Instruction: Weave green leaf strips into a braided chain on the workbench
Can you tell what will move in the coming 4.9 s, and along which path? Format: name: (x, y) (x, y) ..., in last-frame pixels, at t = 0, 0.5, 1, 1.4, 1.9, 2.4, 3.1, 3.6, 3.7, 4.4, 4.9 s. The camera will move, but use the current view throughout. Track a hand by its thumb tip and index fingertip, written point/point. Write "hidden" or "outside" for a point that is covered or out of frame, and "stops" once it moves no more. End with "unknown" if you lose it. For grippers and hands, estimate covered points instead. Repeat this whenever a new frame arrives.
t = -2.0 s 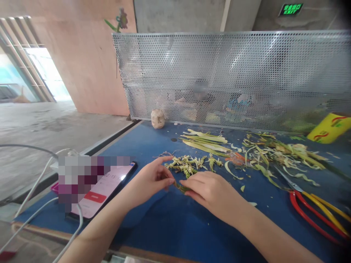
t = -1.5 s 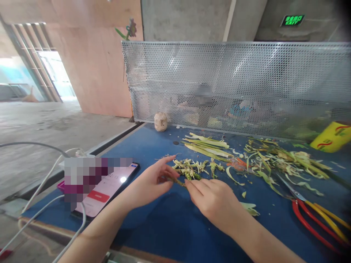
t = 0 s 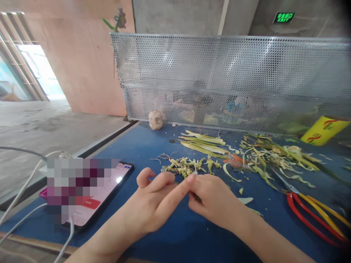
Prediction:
bundle of green leaf strips: (195, 197) (190, 189) (190, 188) (203, 193) (198, 193) (198, 200) (194, 201) (191, 196) (193, 197) (198, 199) (197, 202)
left hand: (171, 193)/(192, 178) (170, 192)/(187, 178) (174, 191)/(188, 183) (174, 189)/(182, 170) (176, 190)/(178, 165) (177, 193)/(179, 169) (185, 202)/(180, 170) (184, 194)/(175, 164) (184, 195)/(176, 165) (181, 195)/(179, 164) (182, 190)/(175, 167)
right hand: (193, 192)/(193, 198) (196, 190)/(198, 198) (194, 188)/(193, 195) (192, 184)/(186, 186) (185, 192)/(183, 193) (184, 198)/(181, 201) (186, 191)/(183, 192) (192, 191)/(189, 197) (192, 193)/(189, 199) (191, 196)/(189, 202) (189, 193)/(188, 202)

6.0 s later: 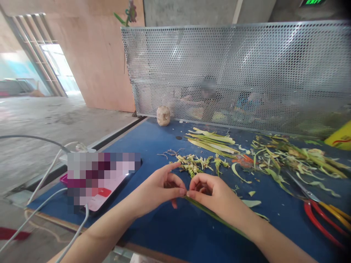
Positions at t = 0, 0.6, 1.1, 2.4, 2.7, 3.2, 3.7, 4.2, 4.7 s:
bundle of green leaf strips: (211, 213) (213, 215) (210, 211) (220, 210) (211, 190) (214, 193) (215, 194) (210, 198) (197, 184)
left hand: (188, 191)/(182, 164) (187, 192)/(183, 165) (189, 190)/(183, 164) (198, 182)/(196, 154) (196, 178)/(193, 156) (198, 179)/(191, 155) (194, 185)/(188, 155) (192, 183)/(188, 157) (194, 182)/(188, 159)
right hand: (187, 193)/(191, 195) (190, 196)/(190, 198) (192, 194)/(191, 197) (198, 184)/(196, 189) (199, 184)/(195, 189) (202, 184)/(199, 189) (201, 184)/(199, 186) (202, 187)/(196, 187) (200, 195)/(195, 188)

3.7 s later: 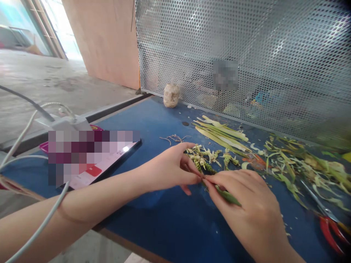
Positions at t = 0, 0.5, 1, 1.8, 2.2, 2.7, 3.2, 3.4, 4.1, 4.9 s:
bundle of green leaf strips: (229, 198) (223, 202) (205, 181) (230, 208) (231, 210) (232, 210) (232, 212) (233, 212) (231, 214) (244, 157)
left hand: (203, 182)/(197, 144) (201, 180)/(196, 146) (203, 178)/(196, 148) (207, 187)/(198, 144) (208, 190)/(198, 145) (209, 191)/(199, 150) (214, 195)/(201, 146) (211, 192)/(200, 144) (206, 192)/(200, 146) (206, 158)/(194, 117)
right hand: (212, 183)/(209, 184) (213, 187)/(206, 185) (208, 194)/(202, 184) (207, 183)/(205, 183) (208, 188)/(205, 185) (209, 183)/(206, 188) (210, 181)/(206, 167) (211, 180)/(206, 168) (212, 188)/(206, 170) (242, 132)/(239, 136)

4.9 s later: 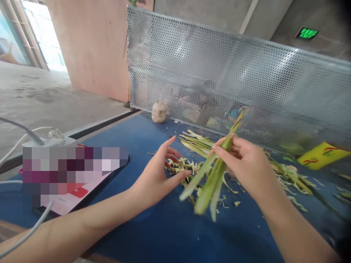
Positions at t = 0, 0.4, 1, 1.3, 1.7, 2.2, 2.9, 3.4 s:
bundle of green leaf strips: (215, 169) (206, 169) (206, 161) (203, 164) (205, 173) (210, 187) (212, 184) (208, 178)
left hand: (187, 172)/(177, 138) (207, 166)/(192, 120) (192, 149)/(187, 100) (192, 153)/(182, 103) (198, 150)/(181, 104) (191, 154)/(200, 114) (195, 163)/(222, 115) unknown
right hand: (212, 150)/(211, 152) (204, 153)/(206, 159) (202, 161)/(207, 159) (206, 168)/(199, 156) (212, 163)/(205, 155) (216, 166)/(216, 178) (215, 158)/(215, 165) (227, 163)/(218, 169)

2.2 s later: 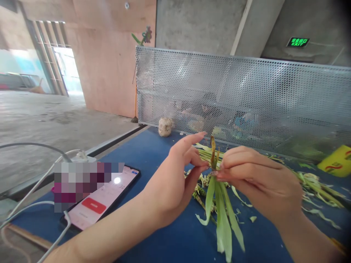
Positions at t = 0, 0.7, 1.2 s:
bundle of green leaf strips: (218, 196) (220, 194) (215, 187)
left hand: (200, 167)/(204, 134) (204, 174)/(220, 138) (215, 182)/(198, 123)
right hand: (222, 177)/(224, 188) (221, 170)/(222, 176) (231, 174)/(224, 179)

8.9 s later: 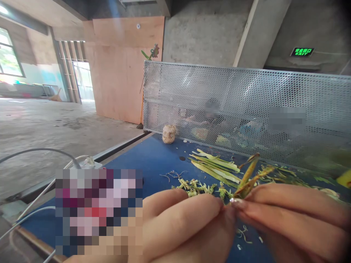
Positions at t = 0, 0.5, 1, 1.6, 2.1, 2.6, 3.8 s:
bundle of green leaf strips: (233, 208) (225, 215) (214, 209) (205, 217) (233, 188) (233, 213) (235, 213)
right hand: (252, 222)/(244, 210) (259, 223)/(234, 193) (224, 181)/(218, 157) (217, 176)/(231, 151) (243, 190)/(253, 183) (230, 214)/(241, 196) (230, 202)/(233, 206)

